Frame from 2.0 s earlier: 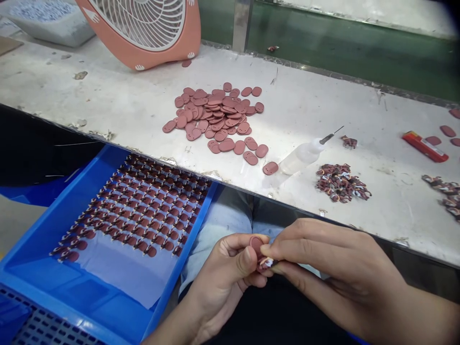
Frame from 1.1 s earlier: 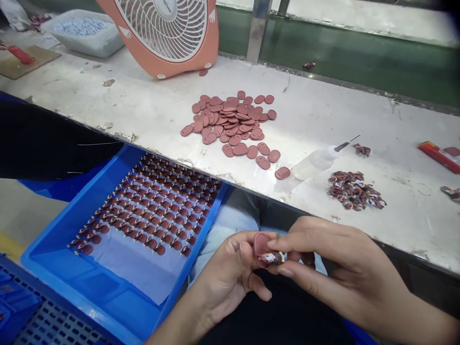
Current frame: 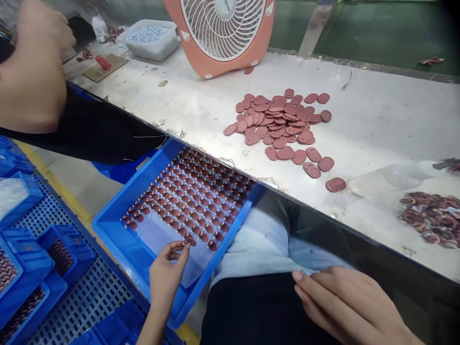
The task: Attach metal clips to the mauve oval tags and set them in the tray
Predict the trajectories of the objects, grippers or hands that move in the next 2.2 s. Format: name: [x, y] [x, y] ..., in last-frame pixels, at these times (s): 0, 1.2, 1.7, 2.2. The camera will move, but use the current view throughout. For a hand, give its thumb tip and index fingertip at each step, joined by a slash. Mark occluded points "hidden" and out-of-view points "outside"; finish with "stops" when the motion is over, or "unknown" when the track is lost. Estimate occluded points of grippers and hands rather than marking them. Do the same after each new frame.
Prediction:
small brown and white clip: [431, 61] hidden outside outside
mauve oval tag: [312, 170] [312, 170] [312, 170] [305, 187]
left hand: [191, 243]/[185, 246] [249, 208]/[263, 197] [308, 168]/[311, 165] [307, 184]/[300, 182]

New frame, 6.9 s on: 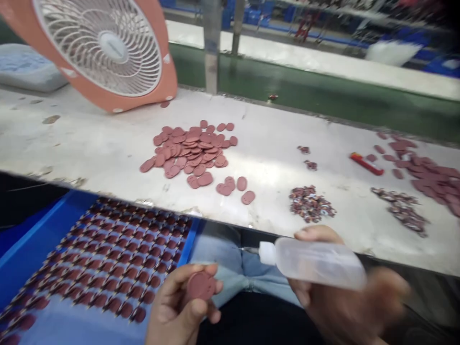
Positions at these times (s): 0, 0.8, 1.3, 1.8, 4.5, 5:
mauve oval tag: [201, 287] [210, 287] [216, 287] [211, 305] [209, 337] [205, 312]
needle-tip glue bottle: [313, 262] [270, 183] stops
small brown and white clip: hidden hidden [321, 230] [225, 304] outside [212, 332]
right hand: [371, 264]/[303, 239] [329, 216]/[311, 209] [320, 235]/[314, 218] [239, 303]/[216, 296] [241, 344]/outside [233, 320]/[215, 335]

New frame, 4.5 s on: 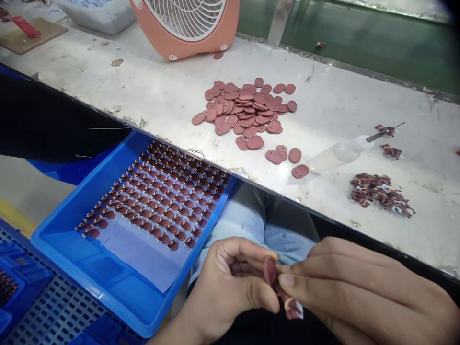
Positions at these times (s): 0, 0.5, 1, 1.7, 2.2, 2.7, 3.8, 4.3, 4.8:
mauve oval tag: [270, 273] [263, 258] [236, 250] [230, 254] [229, 222] [185, 220] [180, 253] [168, 248] [168, 248]
needle-tip glue bottle: [338, 155] [338, 155] [338, 155] [338, 155] [338, 155] [338, 155] [338, 155] [332, 159] [406, 183]
small brown and white clip: [290, 305] [274, 277] [245, 258] [239, 270] [216, 241] [171, 231] [172, 257] [162, 247] [162, 247]
left hand: [287, 308]/[273, 261] [266, 264]/[262, 251] [238, 249]/[247, 237] [236, 250]/[249, 241] [235, 241]/[226, 228] [191, 226]/[190, 226] [179, 254]/[179, 253] [288, 186]/[294, 173] [305, 167]/[307, 169]
right hand: [297, 291]/[284, 293] [283, 270]/[269, 275] [273, 262]/[259, 232] [261, 258]/[246, 251] [255, 234]/[248, 226] [257, 286]/[239, 288] [285, 244]/[277, 242] [317, 163]/[336, 148] [381, 184]/[389, 166]

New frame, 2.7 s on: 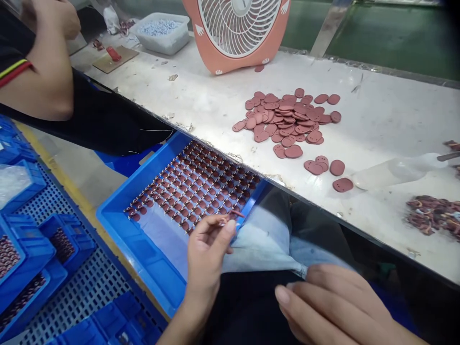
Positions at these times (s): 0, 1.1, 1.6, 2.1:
mauve oval tag: [234, 214] [207, 246] [223, 235] [223, 235]
needle-tip glue bottle: [394, 172] [394, 172] [391, 172] outside
small brown and white clip: [224, 221] [200, 248] [219, 233] [219, 233]
left hand: [229, 221]/[224, 222] [204, 247]/[204, 246] [332, 197]/[339, 184] [351, 179]/[353, 182]
right hand: [303, 287]/[282, 286] [324, 256]/[319, 251] [367, 176]/[392, 162] [459, 208]/outside

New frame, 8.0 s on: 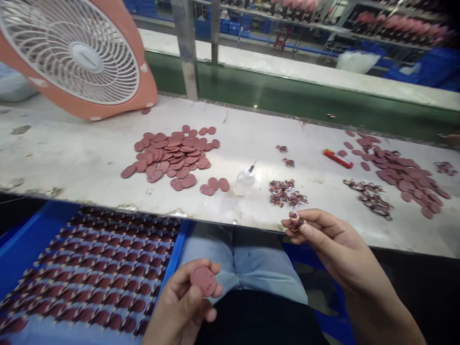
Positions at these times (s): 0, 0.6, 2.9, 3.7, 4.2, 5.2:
mauve oval tag: [203, 282] [185, 310] [165, 328] [146, 304] [121, 278] [12, 342]
small brown and white clip: [295, 222] [196, 299] outside [147, 319] [103, 301] outside
left hand: [206, 279]/[205, 263] [195, 313]/[207, 298] outside/[192, 309] [153, 301]/[192, 276] [153, 284]/[153, 282] [22, 341]/outside
right hand: [299, 222]/[288, 218] [220, 294]/[209, 296] [222, 321]/[189, 333] [192, 298]/[172, 297] [168, 282]/[152, 282] [200, 283]/[195, 286]

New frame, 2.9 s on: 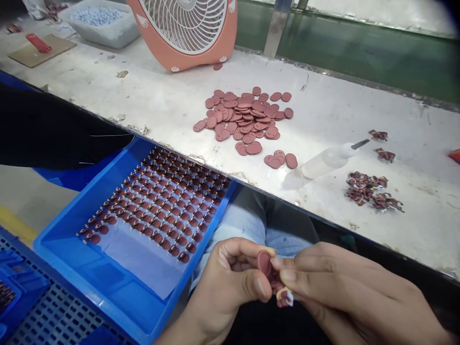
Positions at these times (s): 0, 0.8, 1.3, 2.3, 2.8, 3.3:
mauve oval tag: [266, 266] [242, 238] [212, 209] [110, 227] [110, 226] [95, 213]
small brown and white clip: [283, 295] [250, 251] [200, 221] [102, 230] [102, 229] [89, 212]
left hand: [276, 288]/[270, 261] [232, 239]/[257, 233] [224, 225]/[219, 224] [115, 229]/[108, 228] [116, 225]/[109, 225] [216, 177]/[221, 167]
right hand: [295, 284]/[279, 280] [266, 252]/[253, 242] [231, 229]/[222, 223] [256, 242]/[253, 243] [261, 239]/[255, 241] [322, 186]/[360, 153]

